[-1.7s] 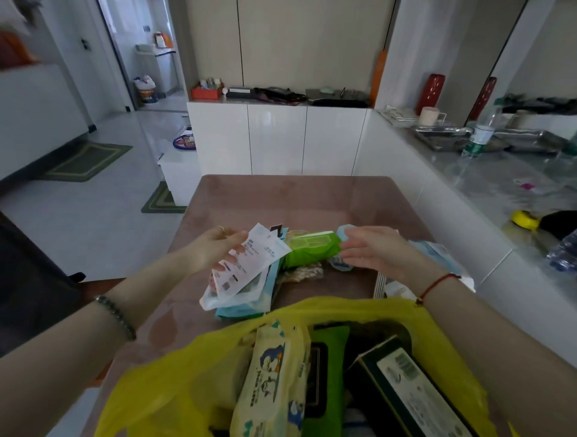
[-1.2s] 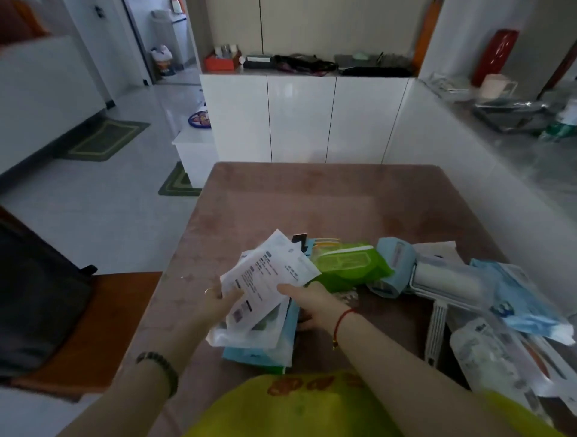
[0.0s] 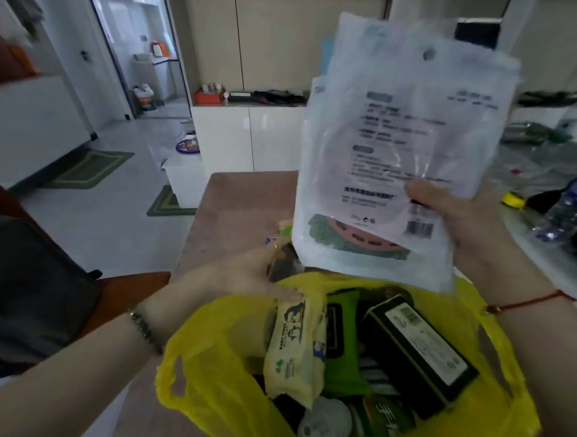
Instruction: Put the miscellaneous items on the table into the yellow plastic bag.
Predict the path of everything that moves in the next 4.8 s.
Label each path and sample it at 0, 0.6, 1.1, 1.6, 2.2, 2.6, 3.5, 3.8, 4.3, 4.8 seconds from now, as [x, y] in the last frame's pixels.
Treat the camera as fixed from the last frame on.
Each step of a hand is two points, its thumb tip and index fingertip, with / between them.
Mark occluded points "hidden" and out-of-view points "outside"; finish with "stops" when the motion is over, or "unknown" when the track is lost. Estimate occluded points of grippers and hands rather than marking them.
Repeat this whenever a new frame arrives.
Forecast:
yellow plastic bag: [343, 365] [342, 348] [343, 352] [315, 334] [315, 334] [315, 334] [351, 363] [349, 371] [348, 360] [307, 321]
stack of flat plastic packets: [401, 158] [323, 308] [318, 287] [341, 284] stops
dark insole packet with black card pack: [281, 261] [281, 261] [281, 261] [281, 261] [273, 264] [276, 247] [308, 367] [310, 352] [246, 355] [260, 369]
left hand: [303, 292]/[308, 244] [276, 233]/[280, 238] [286, 257]/[292, 266] [271, 212]/[260, 229] [276, 266]/[262, 258] [276, 233]/[280, 237] [207, 316]/[203, 325] [196, 281]/[194, 298] [218, 263]/[220, 280] [245, 188]/[244, 201]
right hand: [412, 181]/[408, 155] [350, 331]/[320, 312] [330, 281]/[329, 291] [353, 227]/[341, 222] [287, 266]/[292, 278] [286, 240]/[280, 236] [331, 349]/[311, 349] [326, 333]/[319, 322] [243, 377]/[253, 363] [343, 213]/[347, 220]

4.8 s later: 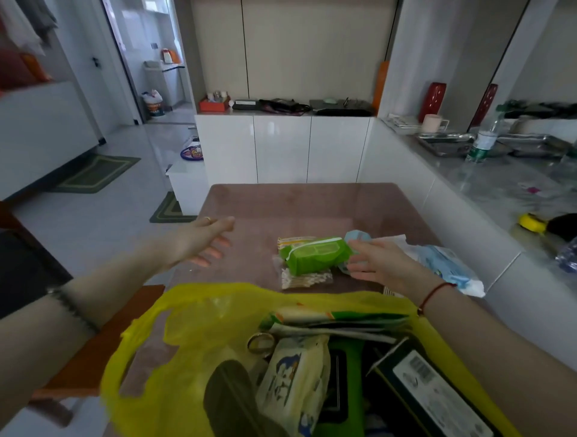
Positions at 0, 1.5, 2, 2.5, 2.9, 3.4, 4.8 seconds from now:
yellow plastic bag: [302, 365] hidden [338, 383] [299, 358] [299, 358] [299, 358] hidden
green wet wipes pack: [316, 255] [414, 245] [258, 373] [264, 340] stops
clear bags of cotton swabs: [302, 277] [302, 277] [302, 277] [302, 277] [302, 277] [300, 274] [381, 393]
right hand: [344, 242]/[349, 248] [391, 260]/[432, 224] [290, 365]/[240, 361] [320, 282]/[297, 275] [317, 242]/[323, 223] [302, 283]/[300, 262] [366, 407]/[400, 343]

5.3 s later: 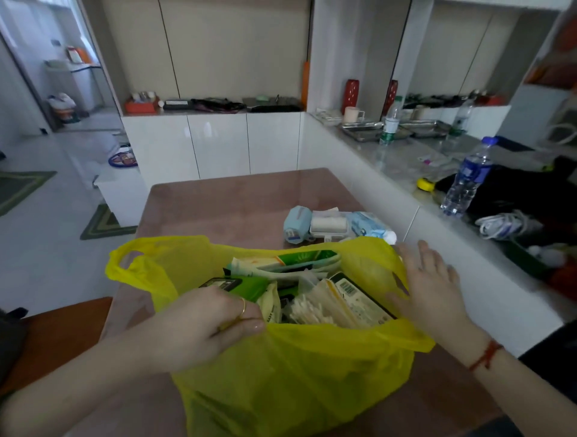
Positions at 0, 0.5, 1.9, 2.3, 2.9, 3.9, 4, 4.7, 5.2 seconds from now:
yellow plastic bag: [284, 338] [298, 309] [298, 309] [298, 309] [309, 323] [297, 288] stops
light blue plastic mug: [298, 224] [298, 224] [293, 162] [295, 219] [297, 322] stops
white lint roller with clear cover: [329, 225] [329, 225] [357, 120] [324, 154] [310, 272] [308, 265] stops
white printed pouch: hidden hidden hidden hidden hidden [354, 264] [352, 266] [338, 206] [296, 183]
light blue and white tissue pack: [371, 227] [371, 227] [371, 227] [371, 227] [371, 227] [371, 227] [371, 227] [371, 227] [377, 212]
left hand: [255, 323]/[248, 315] [300, 216]/[286, 226] [298, 170]/[274, 145] unknown

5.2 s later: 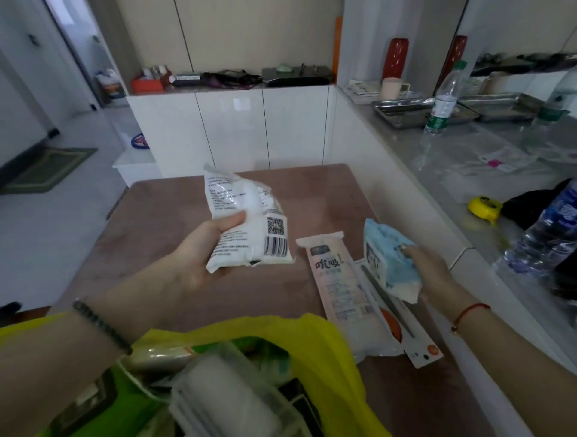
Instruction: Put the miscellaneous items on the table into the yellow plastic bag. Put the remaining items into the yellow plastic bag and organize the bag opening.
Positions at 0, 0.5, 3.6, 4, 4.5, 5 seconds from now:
yellow plastic bag: [207, 383] [207, 383] [166, 305] [174, 303] [160, 301] [160, 301]
white printed pouch: [248, 221] [189, 272] [109, 272] stops
left hand: [253, 216]/[262, 216] [134, 344]/[155, 314] outside outside [315, 317]/[322, 299] [347, 305]/[339, 304]
right hand: [398, 250]/[396, 249] [156, 359]/[67, 326] [226, 156]/[204, 160] [233, 168]/[232, 167] [374, 271]/[379, 265] [356, 316]/[362, 306]

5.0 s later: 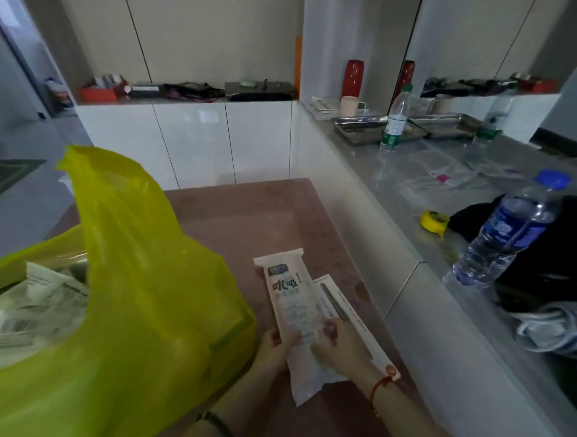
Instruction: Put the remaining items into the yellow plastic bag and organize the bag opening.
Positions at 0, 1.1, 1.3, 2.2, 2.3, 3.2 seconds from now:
yellow plastic bag: [113, 324] [113, 324] [113, 324] [88, 351] [90, 353] [119, 336]
long straw packet with carded utensil: [311, 320] [256, 265] hidden outside outside outside
left hand: [302, 329]/[296, 328] [197, 387]/[211, 315] unknown
right hand: [313, 341]/[320, 328] [351, 236]/[318, 189] unknown

